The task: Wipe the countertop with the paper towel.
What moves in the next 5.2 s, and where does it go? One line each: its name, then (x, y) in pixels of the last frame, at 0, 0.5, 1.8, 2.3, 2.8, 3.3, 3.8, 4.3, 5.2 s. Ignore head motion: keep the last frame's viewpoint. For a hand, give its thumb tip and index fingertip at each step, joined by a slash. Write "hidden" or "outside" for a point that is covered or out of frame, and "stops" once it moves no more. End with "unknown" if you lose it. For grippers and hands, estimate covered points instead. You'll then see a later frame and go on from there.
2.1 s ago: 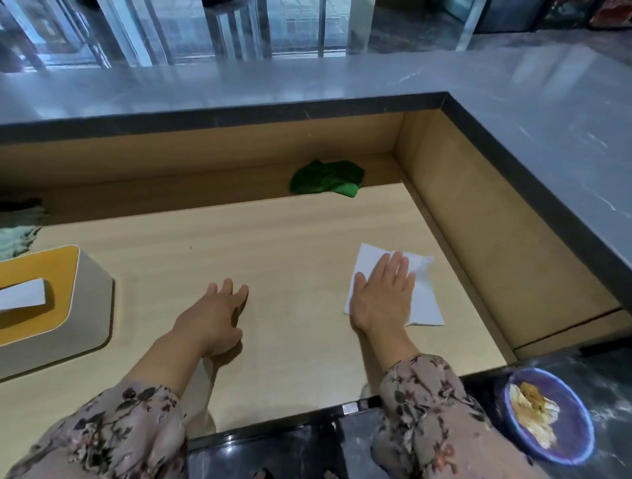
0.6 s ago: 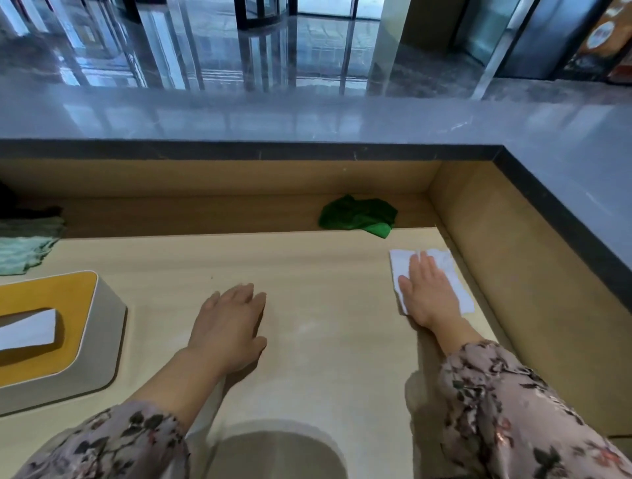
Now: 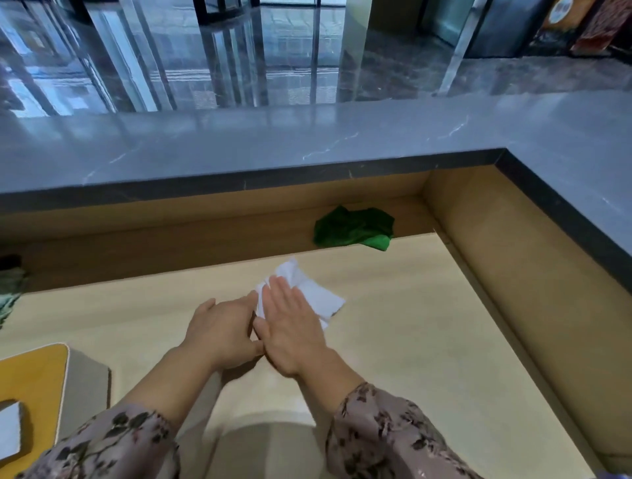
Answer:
white paper towel: (299, 295) (427, 284) (318, 245) (387, 229) (322, 232) (313, 236) (428, 239) (406, 260) (304, 361)
dark green cloth: (354, 227) (354, 227) (238, 225) (241, 230) (224, 228) (237, 228) (319, 225) (317, 232) (308, 234)
left hand: (267, 335)/(259, 311) (292, 282)/(297, 261) (229, 230)/(208, 226) (228, 233)/(212, 241) (206, 233)/(193, 253) (220, 234)/(208, 254) (306, 229)/(296, 241) (306, 243)/(292, 245) (198, 331)/(188, 287)
right hand: (262, 311)/(270, 278) (401, 282)/(407, 256) (286, 251)/(292, 262) (366, 244)/(372, 238) (296, 232)/(307, 214) (293, 248)/(302, 260) (404, 236)/(411, 242) (383, 271)/(379, 245) (283, 401)/(276, 344)

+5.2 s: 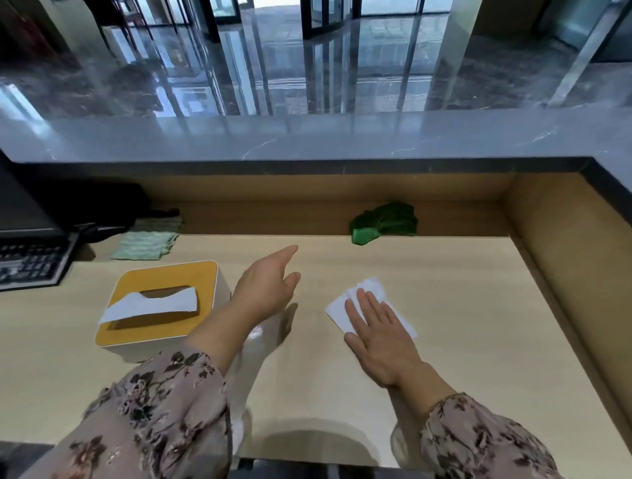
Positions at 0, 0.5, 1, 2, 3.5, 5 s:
white paper towel: (367, 312) (273, 360) (181, 399) (184, 333) (224, 246) (248, 208)
tissue box with yellow lid: (161, 308) (161, 308) (188, 301) (127, 298) (99, 339) (173, 291)
left hand: (297, 269)/(293, 239) (141, 277)/(143, 246) (114, 302)/(103, 299) (63, 284)/(52, 306) (62, 303)/(67, 307) (141, 255)/(141, 261)
right hand: (348, 334)/(346, 298) (238, 369)/(264, 329) (137, 421)/(171, 365) (146, 359)/(172, 314) (210, 255)/(223, 239) (236, 221)/(241, 205)

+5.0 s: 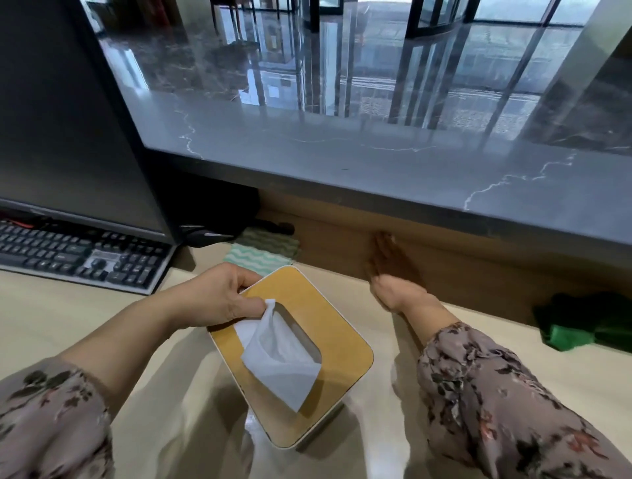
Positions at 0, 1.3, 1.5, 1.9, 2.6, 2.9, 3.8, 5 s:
white paper towel: (385, 247) (384, 261) (462, 279) (489, 332) (445, 414) (449, 465) outside (504, 304)
tissue box with yellow lid: (291, 356) (306, 357) (312, 351) (323, 343) (334, 339) (336, 352) (321, 334) (321, 334)
left hand: (270, 306)/(266, 312) (293, 313)/(296, 322) (300, 310)/(296, 322) (297, 310)/(278, 328) (309, 326)/(278, 337) (300, 349)/(274, 329) outside (480, 268)/(522, 315)
right hand: (368, 261)/(373, 239) (369, 287)/(372, 291) (438, 303)/(442, 310) (464, 365)/(471, 324) (419, 468)/(429, 405) outside/(420, 435) outside (553, 253)/(509, 282)

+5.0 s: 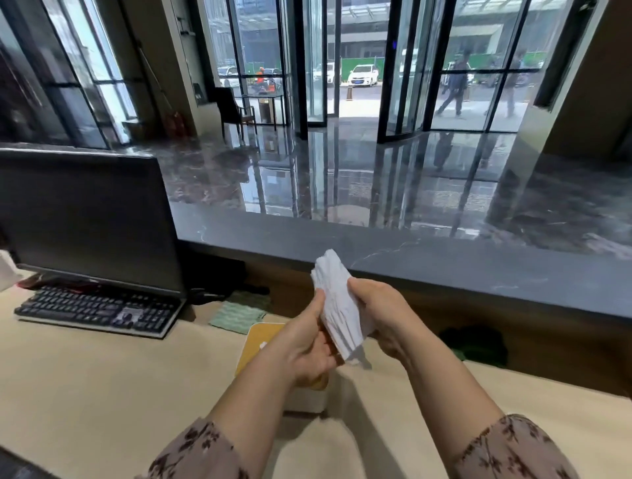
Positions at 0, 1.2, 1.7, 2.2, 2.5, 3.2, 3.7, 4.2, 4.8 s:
white paper towel: (339, 304) (274, 247) (265, 240) (277, 231) (292, 229) (227, 218) (329, 219) (270, 218) (294, 222)
left hand: (328, 289)/(356, 313) (251, 249)/(239, 219) (261, 247)/(260, 253) (208, 248)/(218, 241) (218, 248)/(228, 243) (191, 254)/(196, 224) (214, 252)/(216, 239) (221, 261)/(218, 238) (217, 258)/(216, 241)
right hand: (349, 280)/(338, 294) (305, 231)/(301, 232) (279, 220)/(286, 211) (251, 234)/(279, 224) (275, 236)/(292, 224) (207, 230)/(223, 215) (313, 227)/(329, 213) (252, 229)/(269, 214) (279, 233)/(293, 218)

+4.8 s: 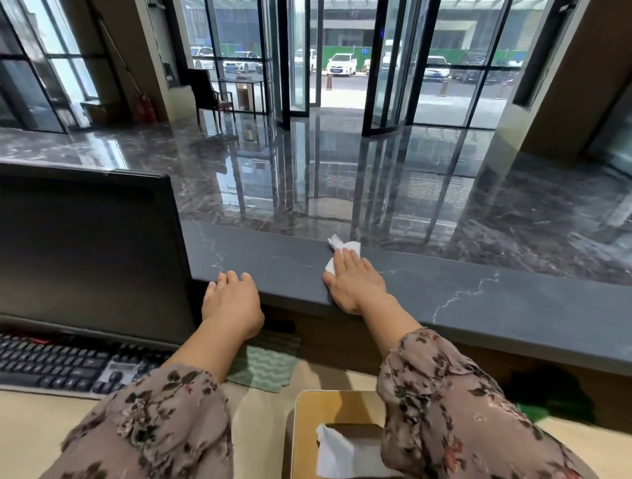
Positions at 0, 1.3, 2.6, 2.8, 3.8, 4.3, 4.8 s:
white paper towel: (343, 253) (548, 283) (395, 322) (386, 333) (222, 275) (325, 292) (472, 322)
left hand: (249, 307)/(243, 281) (333, 314)/(343, 311) (312, 329)/(316, 304) (294, 334)/(301, 317) (236, 321)/(246, 294) (342, 340)/(356, 312) (489, 380)/(492, 338)
right hand: (327, 270)/(338, 247) (523, 296)/(534, 283) (392, 341)/(374, 299) (379, 326)/(363, 299) (231, 282)/(230, 278) (332, 302)/(333, 302) (469, 334)/(481, 332)

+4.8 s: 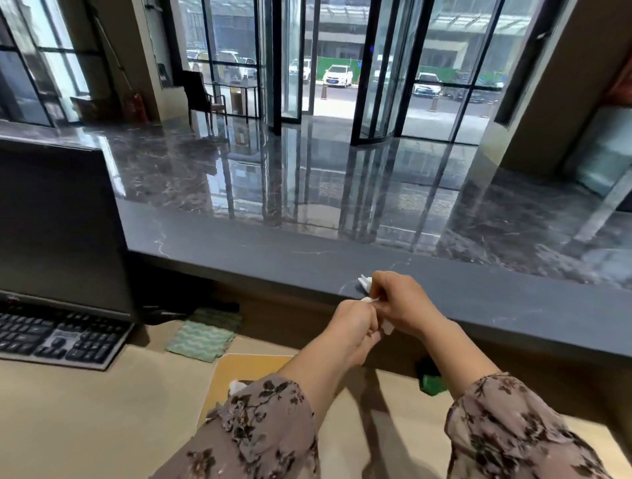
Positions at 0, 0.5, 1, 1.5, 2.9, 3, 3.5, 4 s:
white paper towel: (370, 292) (381, 285) (380, 275) (384, 269) (450, 266) (505, 275) (516, 279) (504, 298)
left hand: (368, 335)/(384, 305) (342, 310)/(359, 282) (345, 296)/(352, 271) (343, 280)/(343, 259) (399, 293)/(391, 273) (399, 293)/(390, 275) stops
right hand: (369, 304)/(374, 300) (397, 273)/(406, 269) (375, 288)/(377, 267) (354, 274)/(375, 257) (437, 271)/(442, 258) (487, 276)/(486, 275) (493, 280)/(511, 268) (493, 309)/(495, 291)

